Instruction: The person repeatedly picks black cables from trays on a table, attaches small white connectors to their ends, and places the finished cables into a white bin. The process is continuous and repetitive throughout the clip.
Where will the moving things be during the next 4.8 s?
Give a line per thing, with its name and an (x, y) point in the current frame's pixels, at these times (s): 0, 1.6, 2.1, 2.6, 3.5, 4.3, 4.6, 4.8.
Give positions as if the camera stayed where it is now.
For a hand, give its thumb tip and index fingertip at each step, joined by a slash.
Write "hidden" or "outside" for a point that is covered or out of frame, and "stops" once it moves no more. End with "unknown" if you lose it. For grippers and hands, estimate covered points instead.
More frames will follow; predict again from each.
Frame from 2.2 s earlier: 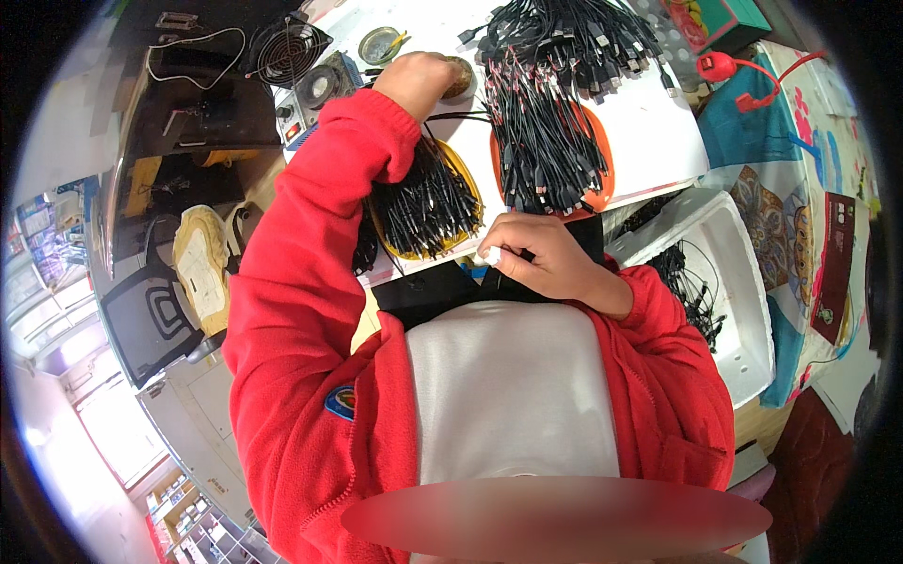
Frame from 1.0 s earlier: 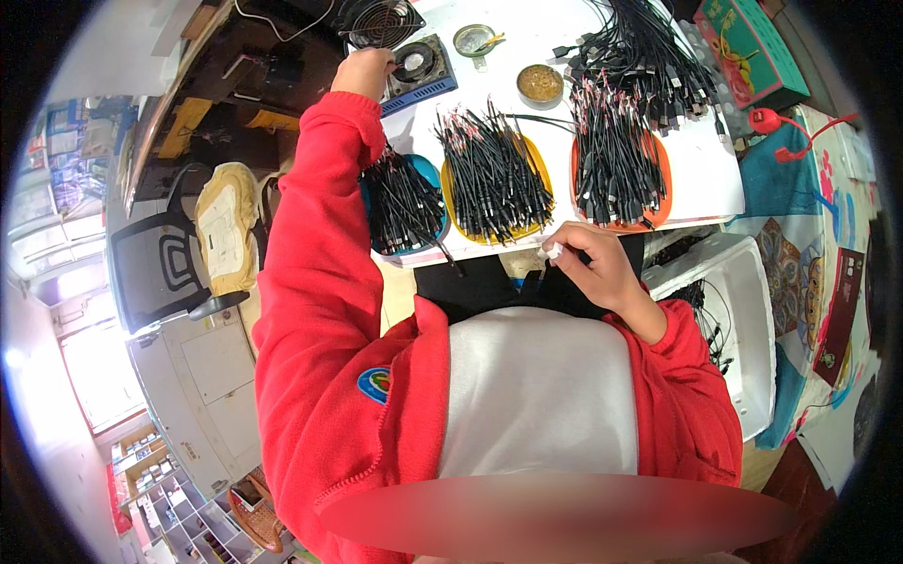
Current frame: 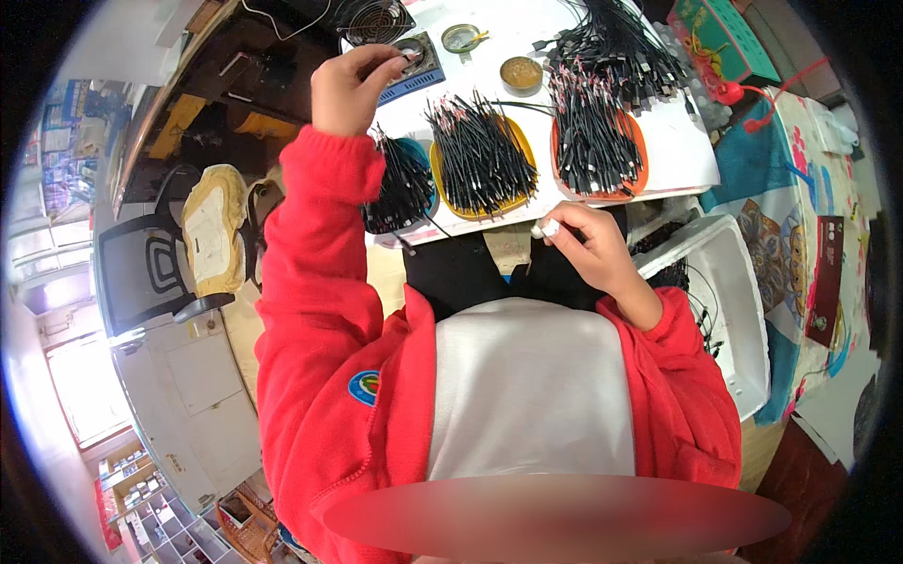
black multi-head cable bundle: (387, 82) (656, 300) hidden hidden hidden hidden hidden hidden
short black cable: (433, 223) (433, 223) (422, 260) (460, 264) (476, 259) (481, 255) (482, 261) (474, 249)
left hand: (397, 64)/(397, 57) (360, 213)/(361, 230) (412, 266)/(422, 277) (453, 300)/(451, 301) (441, 258)/(460, 261) (448, 246)/(465, 249) (455, 246)/(469, 246) (438, 243)/(455, 253)
right hand: (548, 227)/(544, 228) (646, 279)/(657, 298) (505, 268)/(519, 263) (448, 237)/(442, 232) (463, 244)/(456, 229) (464, 230)/(453, 229) (473, 239)/(465, 230) (473, 215)/(468, 201)

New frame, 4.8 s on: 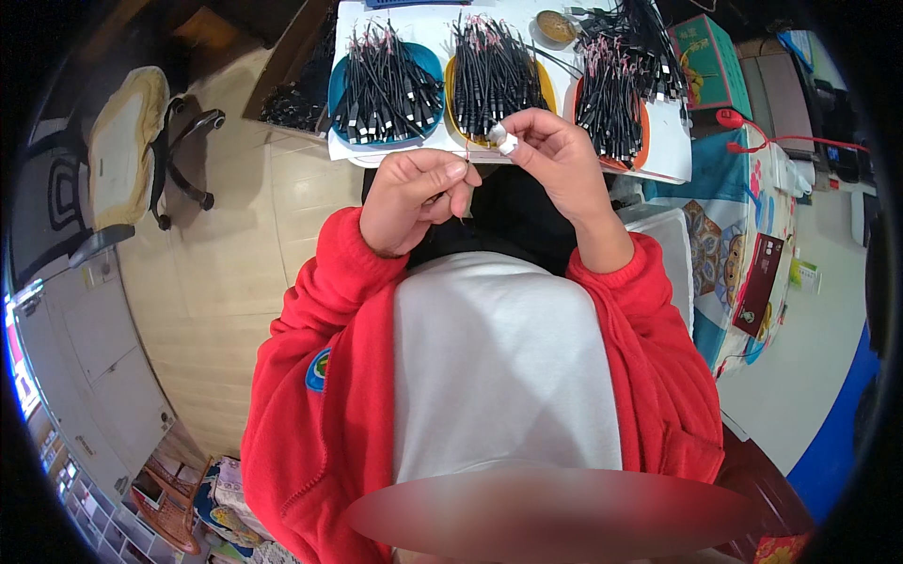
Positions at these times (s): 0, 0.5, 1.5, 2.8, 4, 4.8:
short black cable: (467, 183) (470, 200) (452, 188) (442, 180) (530, 226) (519, 228)
short black cable: hidden hidden hidden (510, 140) (538, 219) (523, 226)
left hand: (455, 166)/(473, 181) (461, 179)/(483, 192) (434, 162)/(452, 163) (445, 132)/(466, 125) (533, 214)/(548, 211) (526, 197)/(537, 211)
right hand: (503, 143)/(497, 128) (487, 167)/(475, 155) (506, 19)/(522, 24) (524, 93)/(527, 98) (556, 210)/(558, 211) (567, 158)/(564, 146)

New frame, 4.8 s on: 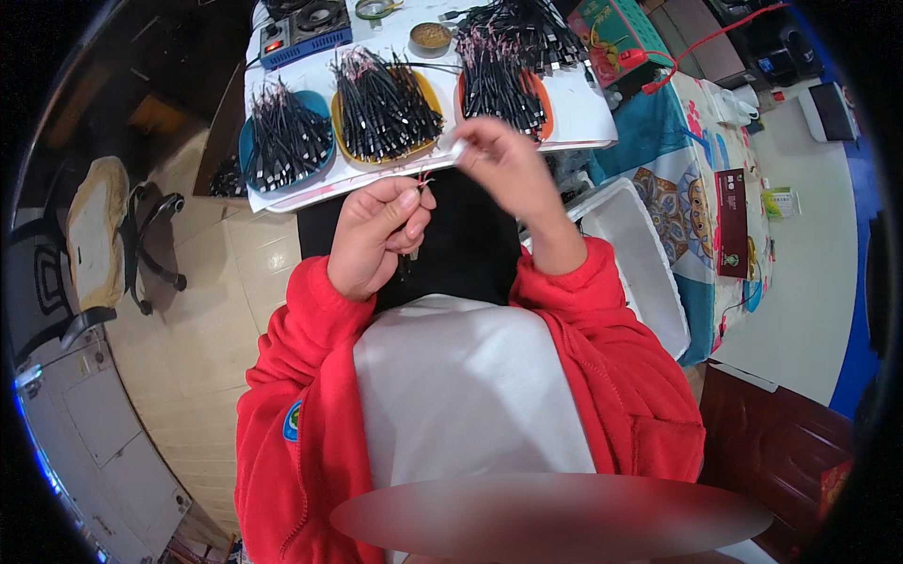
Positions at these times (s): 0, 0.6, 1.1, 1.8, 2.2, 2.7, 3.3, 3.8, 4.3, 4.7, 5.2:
short black cable: (411, 226) (401, 216) (422, 199) (422, 189) (426, 187) (425, 190) (423, 214) (419, 192) (403, 192) (387, 195) (371, 198)
short black cable: hidden (494, 94) (433, 183) (428, 182) hidden hidden hidden hidden hidden hidden hidden
black USB cable: hidden hidden hidden hidden hidden hidden hidden hidden (536, 21) (564, 87) (432, 257)
left hand: (409, 192)/(426, 204) (401, 186)/(419, 184) (411, 155)/(428, 143) (417, 175)/(436, 162) (418, 177)/(437, 163) (415, 179)/(435, 176) (425, 185)/(439, 197) (422, 182)/(437, 190) (404, 172)/(420, 178) (374, 156)/(399, 150) (357, 155)/(381, 156)
right hand: (455, 148)/(451, 139) (488, 76)/(502, 79) (441, 171)/(442, 168) (447, 163)/(443, 153) (446, 164)/(445, 153) (448, 159)/(440, 156) (453, 173)/(438, 174) (448, 149)/(437, 151) (527, 5)/(538, 15) (573, 29)/(562, 46) (432, 249)/(430, 233)

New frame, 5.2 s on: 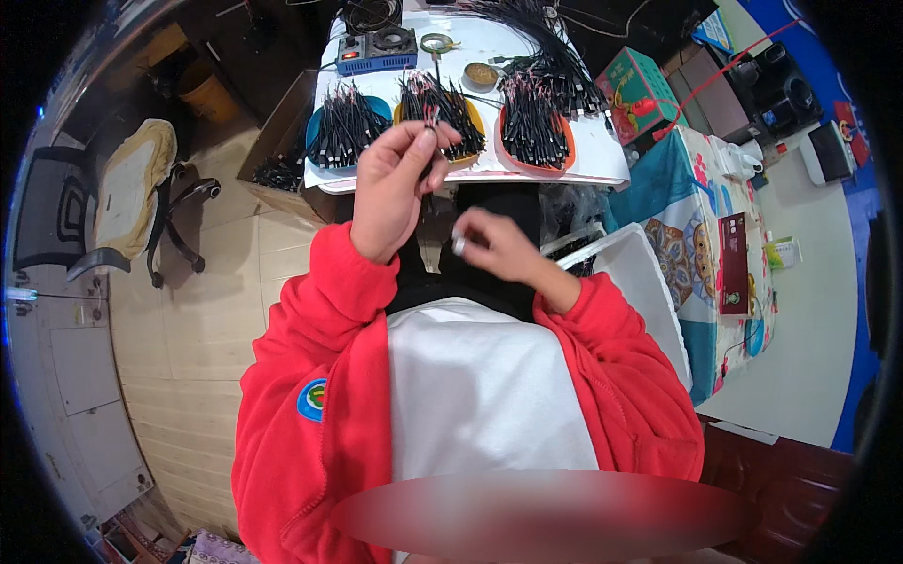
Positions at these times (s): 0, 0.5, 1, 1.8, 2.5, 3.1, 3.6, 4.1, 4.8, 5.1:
short black cable: (429, 169) (449, 223) (456, 191) (459, 201) (459, 217) (461, 207) (456, 216) (454, 230) (473, 224) (475, 225)
black USB cable: (460, 257) (487, 159) (468, 181) hidden hidden hidden hidden hidden hidden hidden
left hand: (426, 133)/(443, 138) (457, 181)/(474, 184) (458, 174)/(474, 177) (459, 181)/(475, 187) (466, 210)/(479, 213) (467, 200)/(478, 204) (471, 206)/(477, 213) (469, 223)/(475, 232) (471, 227)/(470, 222) (472, 231)/(474, 223)
right hand: (461, 248)/(461, 234) (502, 126)/(493, 118) (483, 168)/(480, 156) (490, 176)/(479, 167) (484, 186)/(467, 186) (477, 182)/(474, 169) (475, 195)/(482, 202) (507, 223)/(500, 193) (498, 217)/(494, 211) (499, 225)/(500, 212)

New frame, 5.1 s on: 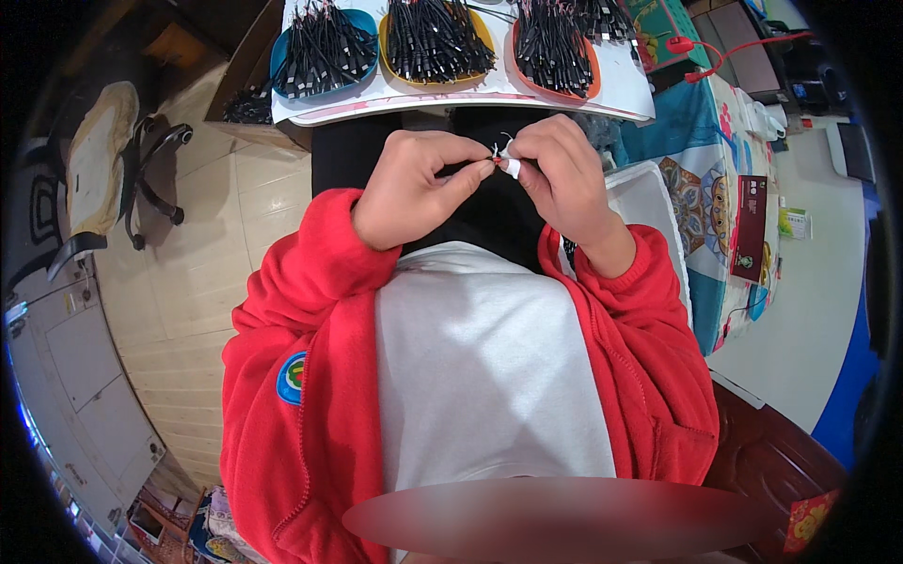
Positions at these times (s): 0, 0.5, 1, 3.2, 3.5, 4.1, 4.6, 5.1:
short black cable: (485, 164) (483, 168) (476, 186) (474, 195) (517, 163) (529, 57) (527, 12) outside
left hand: (481, 170)/(485, 160) (478, 173)/(485, 164) (477, 188)/(490, 185) (486, 168)/(499, 171) (519, 137)/(539, 146) (524, 52)/(534, 56) (524, 18)/(529, 8) outside
right hand: (515, 163)/(518, 149) (518, 176)/(525, 156) (517, 191)/(516, 166) (530, 174)/(532, 156) (553, 147)/(566, 136) (550, 54)/(548, 51) (563, 23)/(560, 15) (568, 24)/(569, 15)

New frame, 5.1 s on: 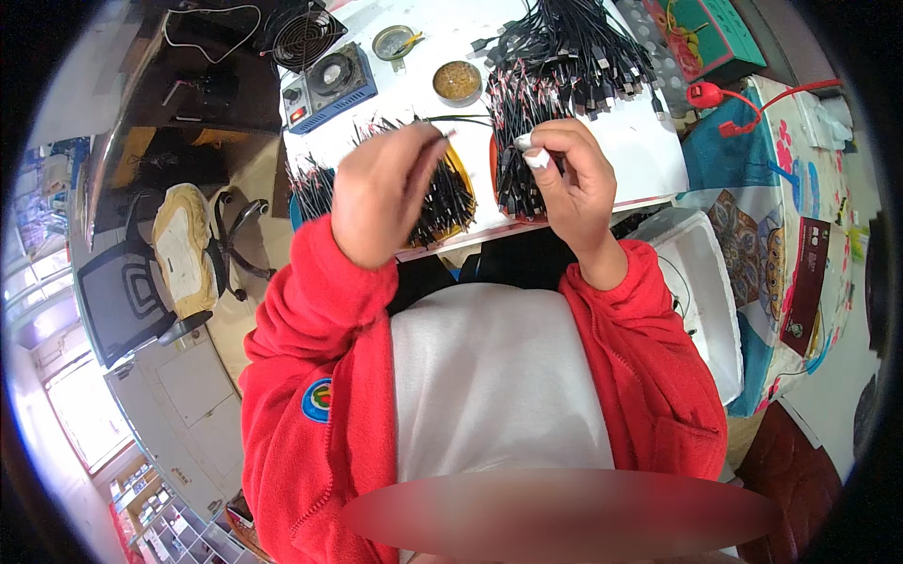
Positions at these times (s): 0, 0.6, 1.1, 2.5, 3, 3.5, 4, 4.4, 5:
short black cable: (435, 144) (418, 124) (427, 126) (321, 72) (311, 100) (506, 295) (676, 289) stops
left hand: (437, 150)/(434, 139) (427, 85)/(432, 83) (432, 83)/(435, 82) (316, 79)/(320, 79) (317, 87)/(317, 80) (450, 287)/(464, 218) (370, 245)/(378, 222) (390, 252)/(403, 241) (422, 257)/(433, 249)
right hand: (528, 156)/(528, 142) (516, 179)/(509, 166) (512, 187)/(503, 174) (501, 204)/(493, 191) (501, 219)/(492, 205) (542, 327)/(526, 310) (683, 322)/(684, 321) (611, 271)/(626, 265) (671, 324)/(667, 312)

